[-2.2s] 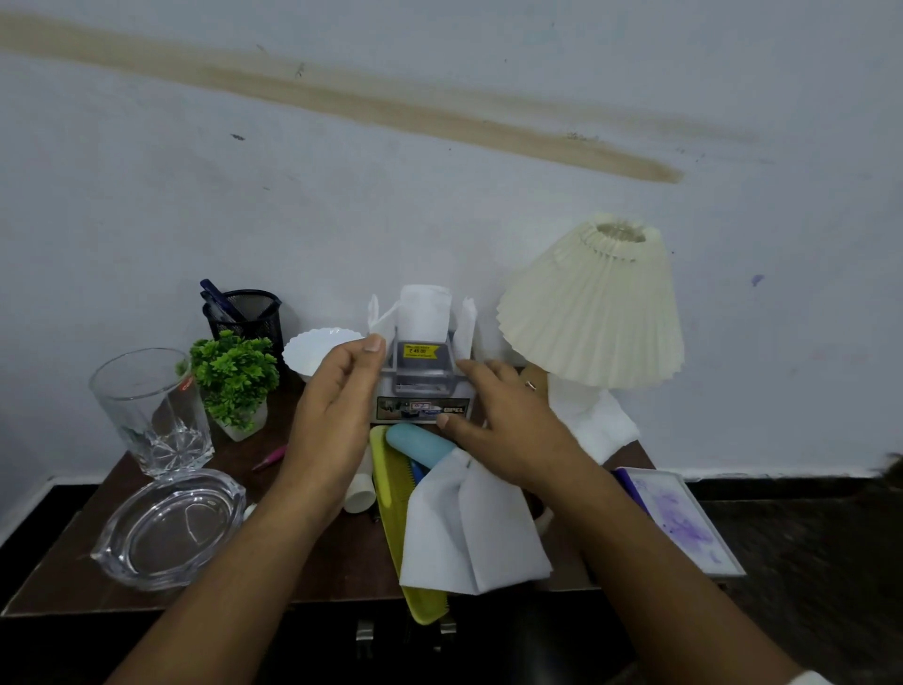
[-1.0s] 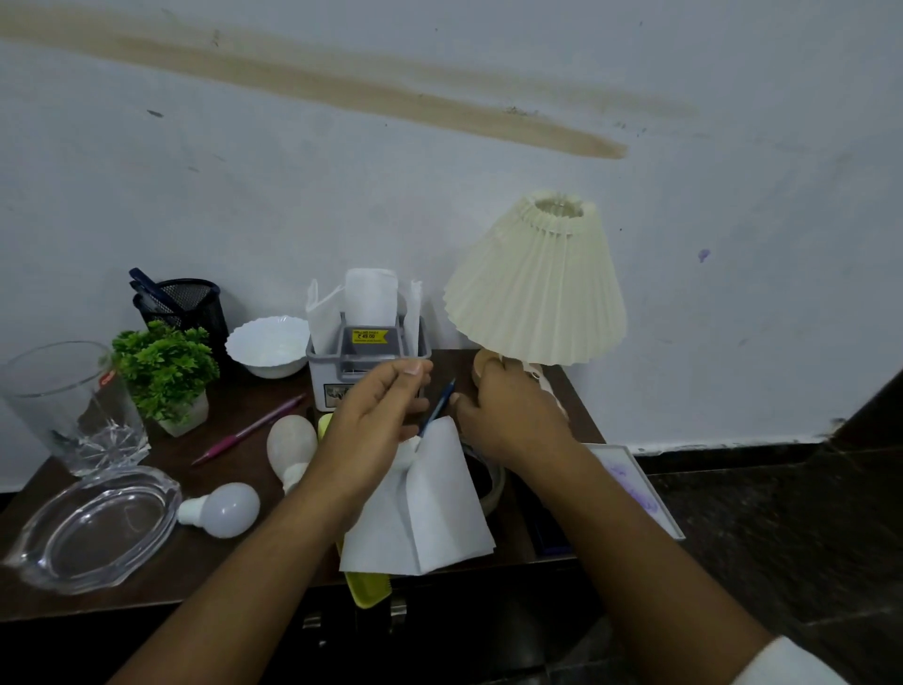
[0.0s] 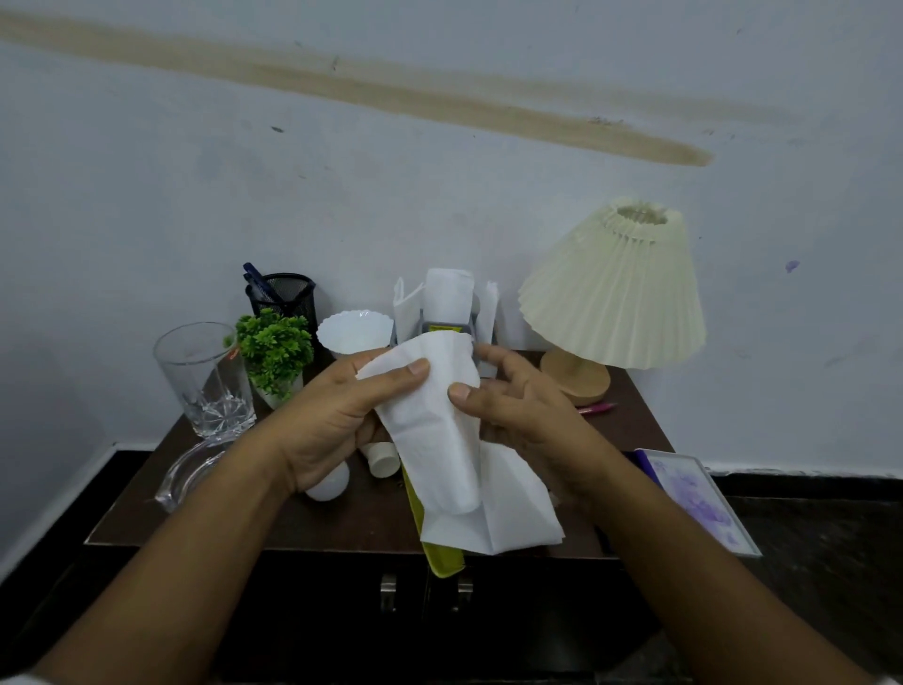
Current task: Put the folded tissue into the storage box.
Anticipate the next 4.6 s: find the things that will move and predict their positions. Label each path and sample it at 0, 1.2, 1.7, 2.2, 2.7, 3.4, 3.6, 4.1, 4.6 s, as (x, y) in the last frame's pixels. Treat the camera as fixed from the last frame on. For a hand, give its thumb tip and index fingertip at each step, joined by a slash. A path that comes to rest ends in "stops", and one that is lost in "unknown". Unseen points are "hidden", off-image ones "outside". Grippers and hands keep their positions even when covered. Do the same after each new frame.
white paper tissue: (435, 417) (437, 386) (442, 401) (443, 395) (416, 399) (420, 440) (448, 385) (441, 394) (444, 367)
left hand: (417, 363)/(438, 359) (387, 371)/(398, 354) (409, 386)/(421, 372) (400, 375)/(412, 358) (380, 352)/(399, 352) (401, 363)/(421, 369) (382, 339)/(430, 368) (404, 371)/(415, 357) (374, 353)/(391, 327)
right hand: (447, 398)/(454, 358) (476, 377)/(471, 359) (452, 398)/(452, 367) (471, 383)/(464, 357) (486, 366)/(500, 347) (460, 405)/(442, 381) (486, 364)/(475, 341) (483, 370)/(474, 350) (509, 354)/(491, 324)

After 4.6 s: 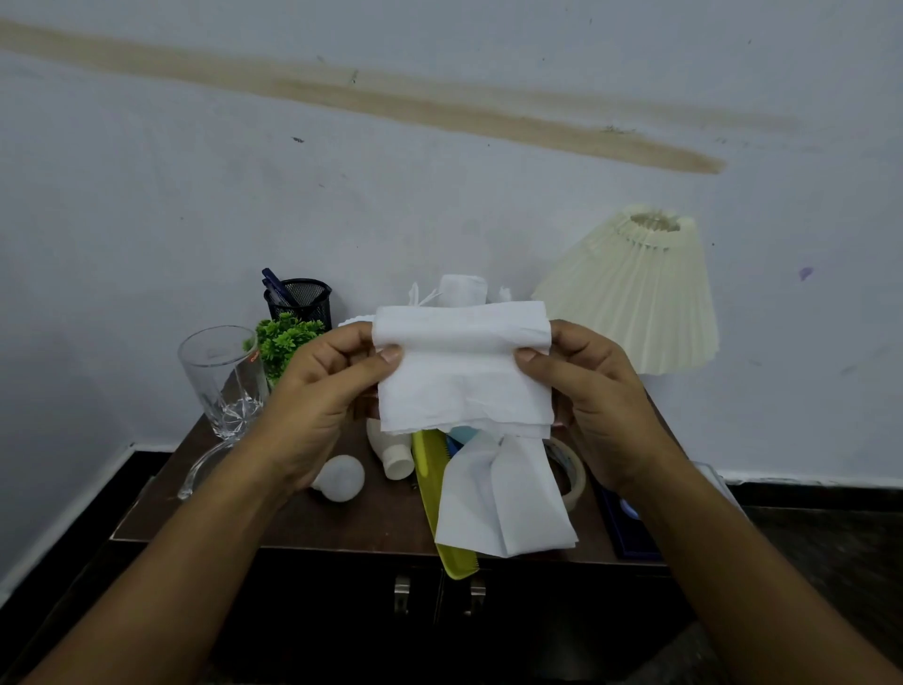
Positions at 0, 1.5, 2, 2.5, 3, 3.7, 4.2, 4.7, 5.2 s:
white paper tissue: (463, 369) (463, 407) (458, 421) (464, 428) (461, 419) (452, 437) (457, 424) (427, 413) (424, 405)
left hand: (393, 355)/(410, 330) (429, 374)/(443, 372) (428, 369)/(443, 377) (435, 370)/(457, 375) (430, 372)/(446, 366) (432, 382)/(438, 372) (434, 386)/(441, 367) (402, 353)/(411, 360) (408, 356)/(419, 363)
right hand: (525, 357)/(507, 328) (480, 380)/(473, 375) (489, 358)/(472, 365) (477, 373)/(467, 360) (474, 377)/(470, 379) (452, 405)/(454, 414) (464, 385)/(452, 390) (460, 404)/(455, 418) (450, 406)/(450, 397)

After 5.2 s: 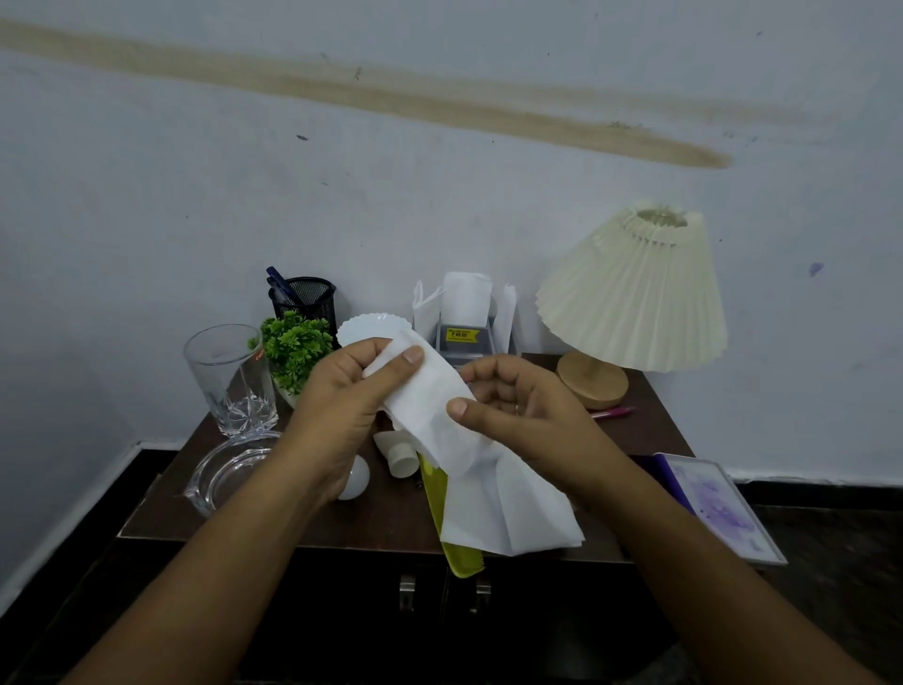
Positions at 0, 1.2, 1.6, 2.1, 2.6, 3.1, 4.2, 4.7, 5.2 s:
white paper tissue: (429, 403) (470, 395) (476, 394) (458, 369) (492, 317) (485, 282) (472, 294) (471, 302) (470, 309)
left hand: (413, 353)/(424, 361) (454, 384)/(453, 354) (454, 404)/(472, 362) (443, 403)/(450, 327) (458, 349)/(477, 326) (451, 334)/(469, 294) (446, 348)/(456, 311) (445, 359)/(454, 326) (454, 357)/(452, 318)
right hand: (455, 404)/(455, 394) (483, 371)/(480, 353) (498, 358)/(517, 337) (481, 394)/(471, 356) (511, 352)/(500, 329) (496, 348)/(484, 301) (483, 363)/(473, 331) (484, 356)/(473, 335) (482, 358)/(472, 340)

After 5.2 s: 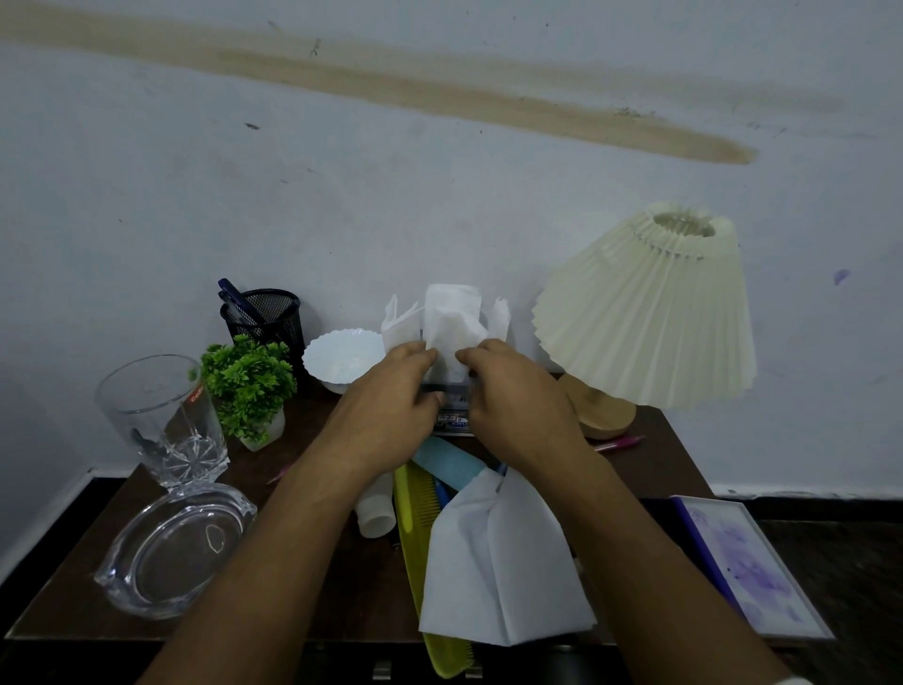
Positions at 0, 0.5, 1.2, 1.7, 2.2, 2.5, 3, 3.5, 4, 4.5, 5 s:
white paper tissue: (453, 343) (454, 358) (458, 359) (446, 357) (447, 392) stops
white paper tissue: (501, 562) (501, 562) (501, 562) (501, 562) (501, 562) (503, 561) (462, 510) (473, 452) (462, 442) (450, 484) (456, 453)
left hand: (437, 388)/(435, 340) (443, 394)/(438, 348) (438, 384)/(435, 341) (445, 391)/(440, 344) (449, 399)/(454, 377) (493, 506)/(468, 477) (467, 438)/(465, 440) (430, 436)/(446, 418) (413, 437)/(424, 393) (366, 380)/(395, 358) (376, 373)/(415, 364)
right hand: (470, 388)/(458, 365) (480, 394)/(466, 354) (490, 385)/(475, 337) (481, 387)/(469, 344) (505, 421)/(487, 402) (513, 484)/(511, 450) (476, 485)/(484, 420) (521, 395)/(514, 389) (510, 396)/(495, 366) (523, 399)/(501, 394) (534, 390)/(502, 364)

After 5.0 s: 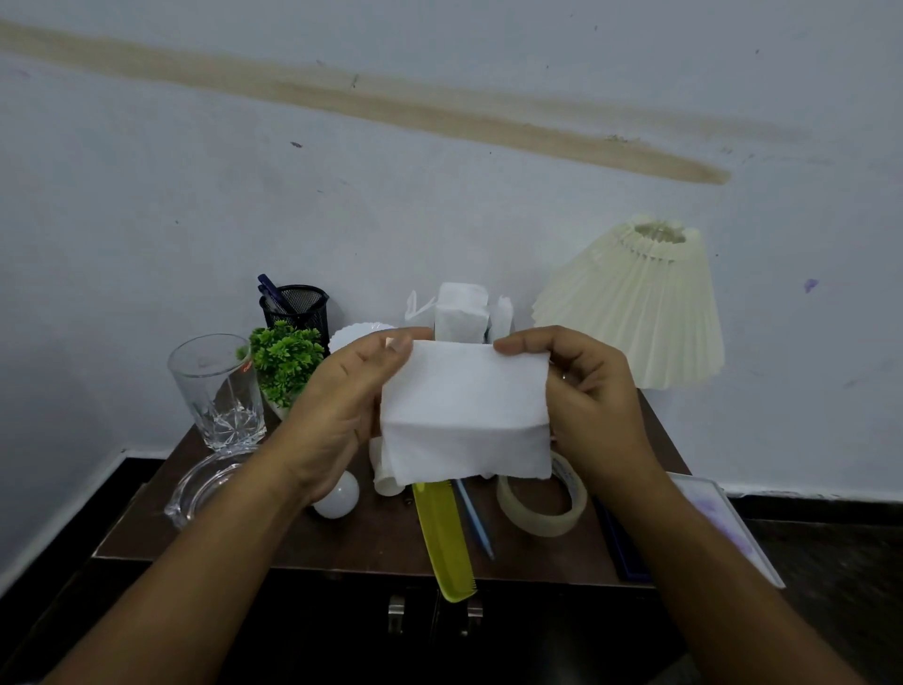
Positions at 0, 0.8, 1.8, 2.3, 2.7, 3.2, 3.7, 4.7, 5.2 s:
white paper tissue: (466, 411) (428, 410) (445, 402) (451, 438) (460, 454) (422, 423) (449, 452) (469, 325) (465, 323)
left hand: (404, 343)/(434, 340) (381, 343)/(387, 332) (410, 368)/(413, 357) (426, 378)/(437, 377) (446, 392)/(455, 397) (395, 349)/(416, 367) (442, 385)/(455, 399) (441, 374)/(447, 361) (457, 394)/(456, 348)
right hand: (530, 364)/(504, 340) (463, 416)/(454, 376) (486, 389)/(492, 381) (468, 413)/(468, 420) (461, 408)/(459, 422) (464, 417)/(461, 433) (452, 440)/(453, 429) (490, 378)/(480, 339) (487, 396)/(479, 339)

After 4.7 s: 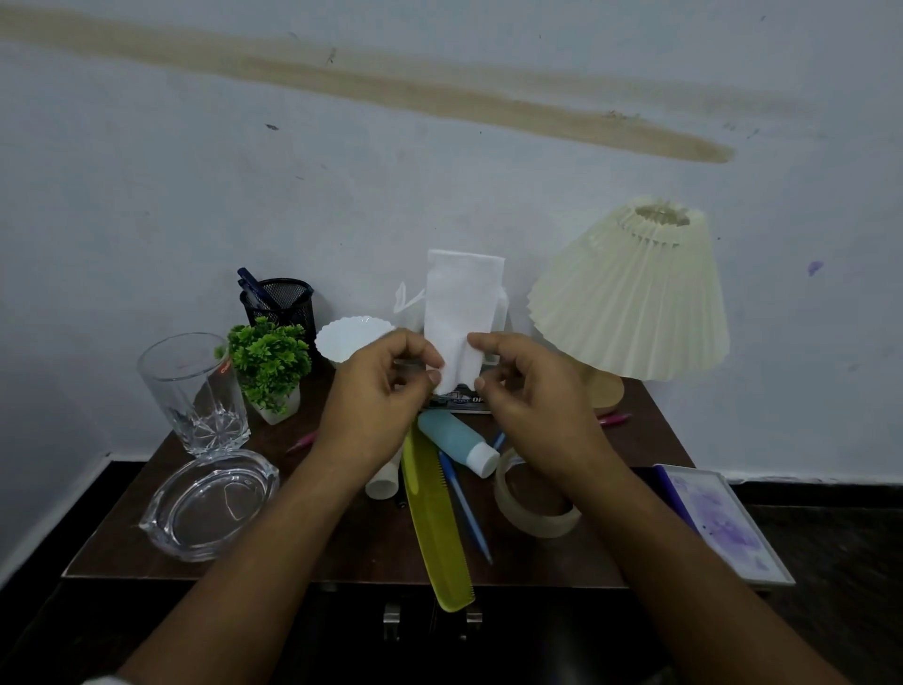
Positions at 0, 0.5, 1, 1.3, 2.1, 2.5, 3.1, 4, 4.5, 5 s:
white paper tissue: (461, 318) (457, 316) (465, 317) (467, 322) (465, 330) (459, 333) (447, 348) (451, 349) (461, 335) (456, 343)
left hand: (433, 371)/(438, 357) (451, 391)/(449, 342) (452, 387)/(445, 337) (449, 384)/(444, 337) (446, 391)/(442, 344) (445, 383)/(448, 342) (438, 377)/(453, 358) (430, 364)/(457, 353) (441, 372)/(451, 341) (441, 372)/(447, 337)
right hand: (485, 374)/(473, 333) (482, 392)/(472, 332) (479, 397)/(471, 332) (477, 401)/(469, 338) (479, 397)/(472, 344) (483, 397)/(467, 353) (492, 393)/(468, 359) (497, 389)/(470, 361) (484, 383)/(477, 339) (480, 384)/(473, 343)

